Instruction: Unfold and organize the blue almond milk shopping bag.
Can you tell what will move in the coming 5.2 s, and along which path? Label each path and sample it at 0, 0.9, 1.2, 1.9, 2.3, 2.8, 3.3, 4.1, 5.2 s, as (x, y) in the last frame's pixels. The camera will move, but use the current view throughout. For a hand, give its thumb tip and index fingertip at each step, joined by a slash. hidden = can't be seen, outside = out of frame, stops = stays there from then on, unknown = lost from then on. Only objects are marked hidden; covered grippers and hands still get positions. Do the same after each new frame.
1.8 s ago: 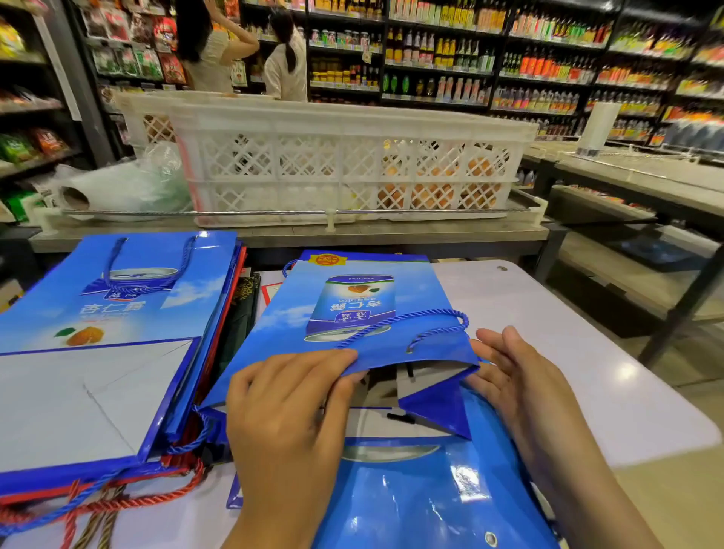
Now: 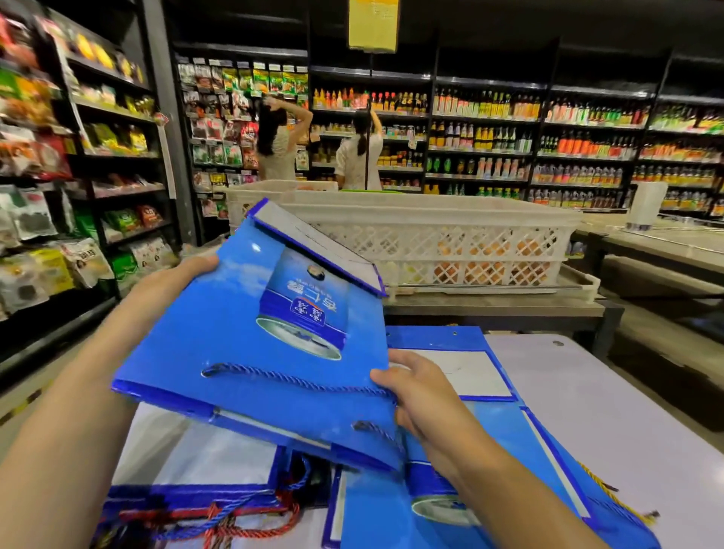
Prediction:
blue almond milk paper bag: (283, 334) (215, 385) (218, 386) (226, 383) (233, 386) (232, 381) (209, 379) stops
blue almond milk paper bag: (486, 430) (486, 430) (486, 430) (486, 430) (486, 430) (486, 430) (446, 459) (446, 414) (444, 411)
left hand: (219, 257)/(208, 279) (151, 368)/(148, 383) (151, 374)/(146, 373) (210, 360)/(192, 331) (219, 390)/(200, 357) (223, 369)/(195, 363) (413, 534)/(422, 463) (413, 455)/(417, 420) (444, 465)/(448, 435)
right hand: (368, 377)/(363, 359) (294, 393)/(281, 376) (300, 393)/(281, 371) (267, 365)/(289, 337) (246, 394)/(282, 359) (308, 386)/(310, 354) outside/(451, 462) (388, 547)/outside (462, 460)/(457, 472)

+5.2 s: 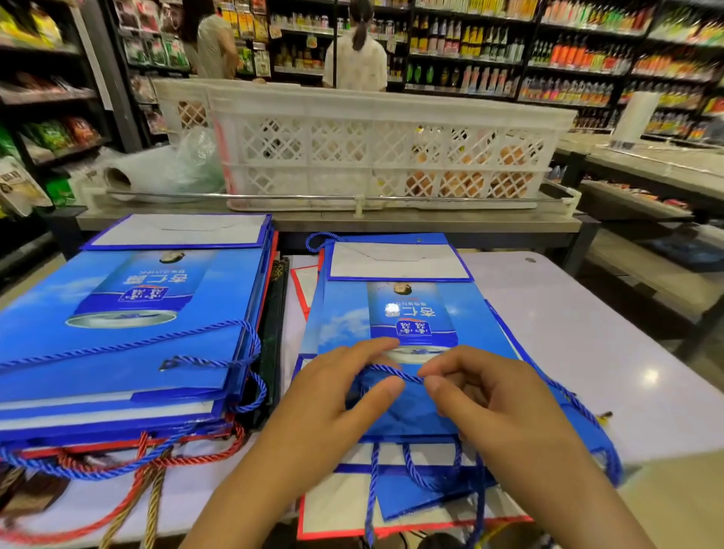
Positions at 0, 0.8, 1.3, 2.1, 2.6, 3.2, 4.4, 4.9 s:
blue almond milk paper bag: (409, 328) (406, 329) (409, 331) (389, 329) stops
left hand: (402, 382)/(409, 351) (433, 350)/(406, 382) (389, 289)/(380, 306) (451, 422)/(435, 396) (445, 408)/(429, 397) (442, 408)/(423, 393) (453, 387)/(459, 391) (444, 377)/(443, 391)
right hand: (423, 376)/(416, 389) (448, 371)/(443, 392) (497, 373)/(473, 367) (464, 370)/(462, 357) (467, 389)/(466, 389) (473, 394)/(456, 393) (473, 392)/(486, 392) (454, 393)/(459, 391)

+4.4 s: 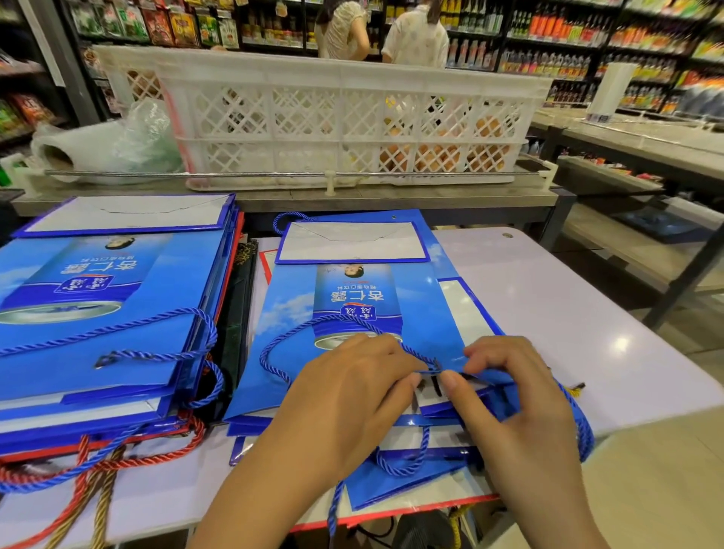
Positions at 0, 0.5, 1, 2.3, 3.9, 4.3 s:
blue almond milk paper bag: (356, 311) (358, 312) (358, 314) (359, 312) (273, 216) (371, 263)
left hand: (422, 369)/(432, 372) (415, 359)/(415, 373) (404, 355)/(398, 373) (423, 384)/(408, 389) (252, 46)/(236, 113) (264, 219)/(277, 242)
right hand: (445, 373)/(459, 373) (428, 374)/(433, 371) (443, 387)/(427, 396) (445, 337)/(437, 349) (391, 325)/(379, 309) (466, 321)/(465, 297)

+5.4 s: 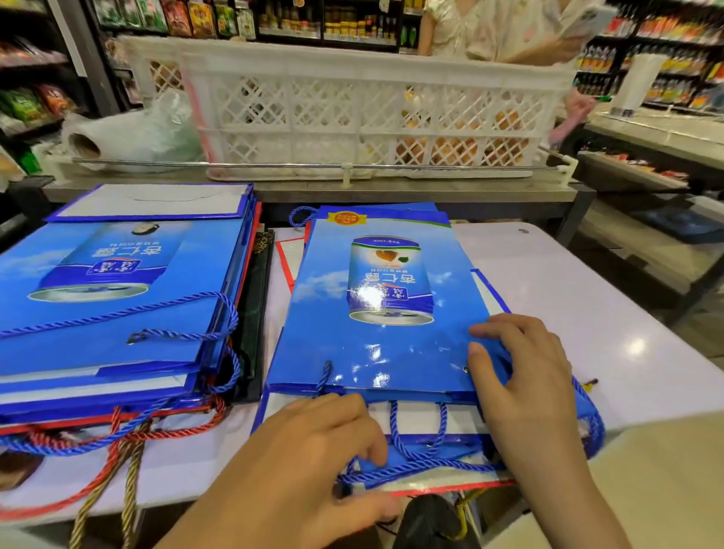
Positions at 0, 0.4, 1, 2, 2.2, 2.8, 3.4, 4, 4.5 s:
blue almond milk paper bag: (382, 297) (384, 304) (390, 301) (413, 297) (391, 296) (385, 293) stops
left hand: (413, 513)/(390, 482) (393, 441)/(382, 434) (355, 287)/(351, 303) (432, 308)/(435, 290) (462, 384)/(449, 356) (441, 379)/(428, 361) (439, 383)/(426, 360) (436, 377)/(424, 360) (431, 348)/(406, 353)
right hand: (478, 344)/(465, 331) (459, 361)/(443, 357) (440, 365)/(433, 384) (475, 342)/(484, 337) (485, 334)/(483, 314) (461, 344)/(455, 344) (455, 356)/(455, 347) (451, 351)/(445, 357) (454, 358)/(435, 347)

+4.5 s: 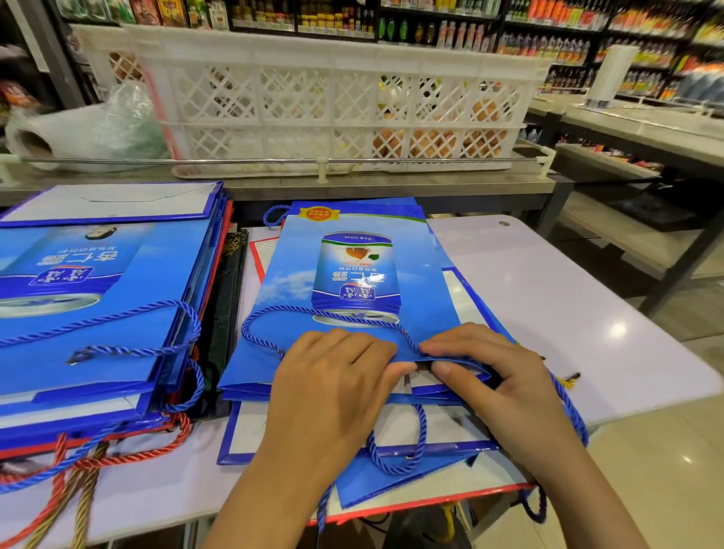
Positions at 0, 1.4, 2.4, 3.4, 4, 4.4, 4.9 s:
blue almond milk paper bag: (355, 294) (366, 289) (370, 290) (368, 289) (366, 288) (362, 277) (364, 264)
left hand: (409, 351)/(385, 356) (396, 356)/(429, 325) (421, 352)/(418, 354) (426, 387)/(417, 364) (444, 368)/(427, 361) (429, 338)/(419, 328) (411, 379)/(421, 302)
right hand: (434, 360)/(415, 348) (456, 342)/(451, 337) (453, 347)/(450, 346) (433, 339)/(436, 348) (467, 320)/(465, 313) (472, 277)/(483, 262) (481, 259)/(451, 242)

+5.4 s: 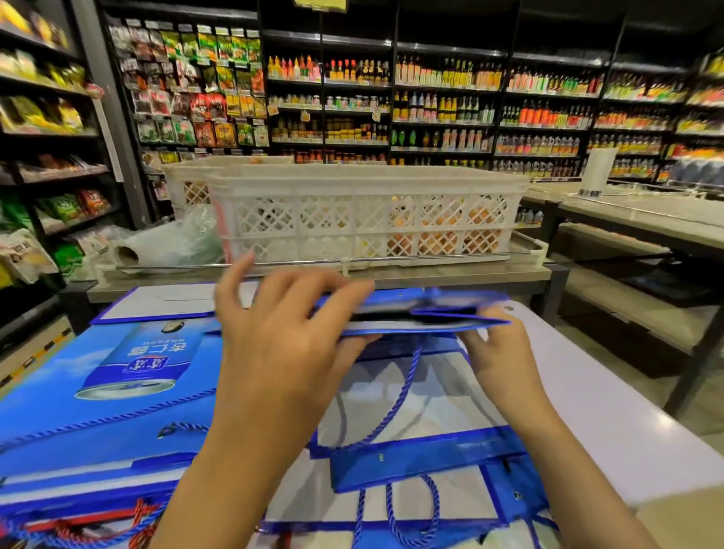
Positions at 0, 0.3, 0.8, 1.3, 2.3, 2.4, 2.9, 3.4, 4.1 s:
blue almond milk paper bag: (390, 311) (396, 225) (387, 291) (292, 291) (125, 385) (126, 386) (134, 390) (145, 386) (147, 385)
left hand: (359, 323)/(357, 280) (303, 286)/(196, 239) (286, 299)/(298, 302) (201, 267)/(194, 250) (68, 360)/(55, 354) (68, 362)/(62, 369) (79, 377)/(57, 362) (111, 373)/(107, 341) (132, 371)/(105, 378)
right hand: (443, 312)/(434, 306) (478, 248)/(476, 240) (481, 253)/(475, 234) (376, 322)/(389, 292) (195, 375)/(208, 359) (190, 385)/(218, 348) (197, 388)/(231, 354) (168, 381)/(208, 338) (184, 366)/(198, 349)

